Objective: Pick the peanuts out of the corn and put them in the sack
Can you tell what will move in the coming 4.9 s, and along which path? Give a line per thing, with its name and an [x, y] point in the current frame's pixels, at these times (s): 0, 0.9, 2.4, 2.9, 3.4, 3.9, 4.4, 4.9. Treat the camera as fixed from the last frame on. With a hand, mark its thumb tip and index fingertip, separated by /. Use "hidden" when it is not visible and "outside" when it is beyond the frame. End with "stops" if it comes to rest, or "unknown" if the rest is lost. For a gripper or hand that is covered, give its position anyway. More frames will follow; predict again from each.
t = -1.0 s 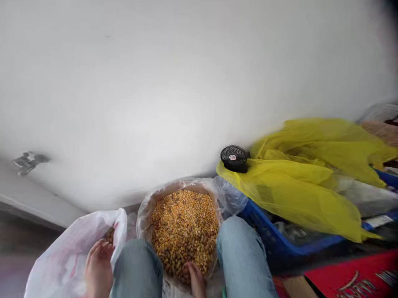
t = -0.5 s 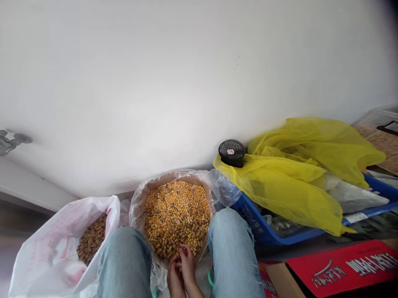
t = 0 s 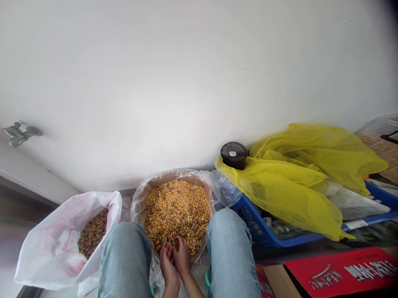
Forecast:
right hand: [176, 247]/[175, 238] [177, 250]/[171, 243] [177, 243]/[173, 238] [179, 238]/[174, 233] [181, 238]/[176, 233] [171, 239]/[169, 240] [179, 237]/[176, 235] [180, 242]/[174, 232]

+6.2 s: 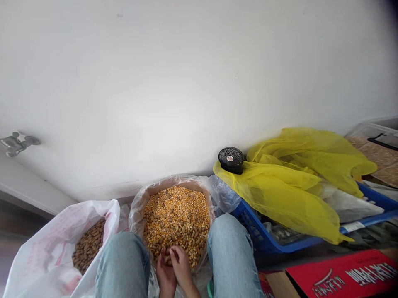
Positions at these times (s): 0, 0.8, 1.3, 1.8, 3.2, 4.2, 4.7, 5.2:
right hand: [172, 250]/[168, 252] [181, 250]/[178, 245] [164, 264]/[161, 261] [178, 249]/[174, 244] [167, 257]/[164, 260] [184, 255]/[179, 252] [167, 262]/[160, 260] [172, 252]/[167, 250]

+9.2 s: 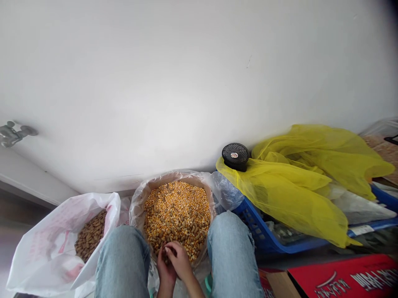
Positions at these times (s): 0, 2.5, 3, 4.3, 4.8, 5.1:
left hand: [166, 250]/[165, 246] [170, 261]/[167, 254] [164, 257]/[158, 250] [160, 261]/[159, 256] stops
right hand: [168, 249]/[164, 249] [177, 253]/[171, 249] [170, 261]/[162, 253] [172, 259]/[168, 257] [175, 247]/[172, 246] [162, 262]/[161, 263]

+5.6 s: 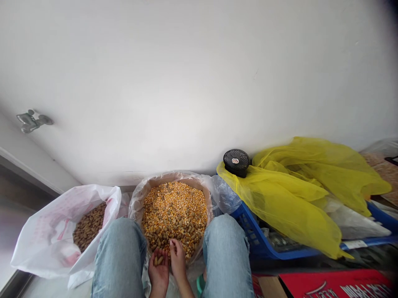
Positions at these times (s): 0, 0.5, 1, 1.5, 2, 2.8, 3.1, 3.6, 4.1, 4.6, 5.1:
right hand: [172, 243]/[168, 243] [168, 258]/[162, 260] [169, 256]/[165, 257] [165, 248]/[164, 246] [164, 246]/[162, 246] [172, 255]/[166, 257] [172, 255]/[167, 255] [172, 255]/[166, 255] [175, 253]/[169, 249] [164, 256]/[159, 253] [170, 250]/[165, 246]

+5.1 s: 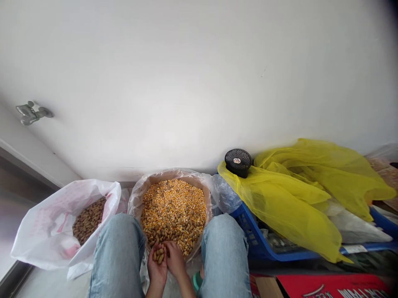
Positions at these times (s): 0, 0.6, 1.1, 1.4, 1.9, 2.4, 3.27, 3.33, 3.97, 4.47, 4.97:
right hand: [168, 247]/[164, 243] [167, 248]/[165, 250] [161, 248]/[161, 248] [161, 250]/[161, 247] [162, 246]/[160, 245] [170, 249]/[166, 246] [167, 252]/[163, 256] [166, 252]/[163, 256] [174, 248]/[171, 240] [172, 247]/[168, 246] [157, 254]/[156, 249]

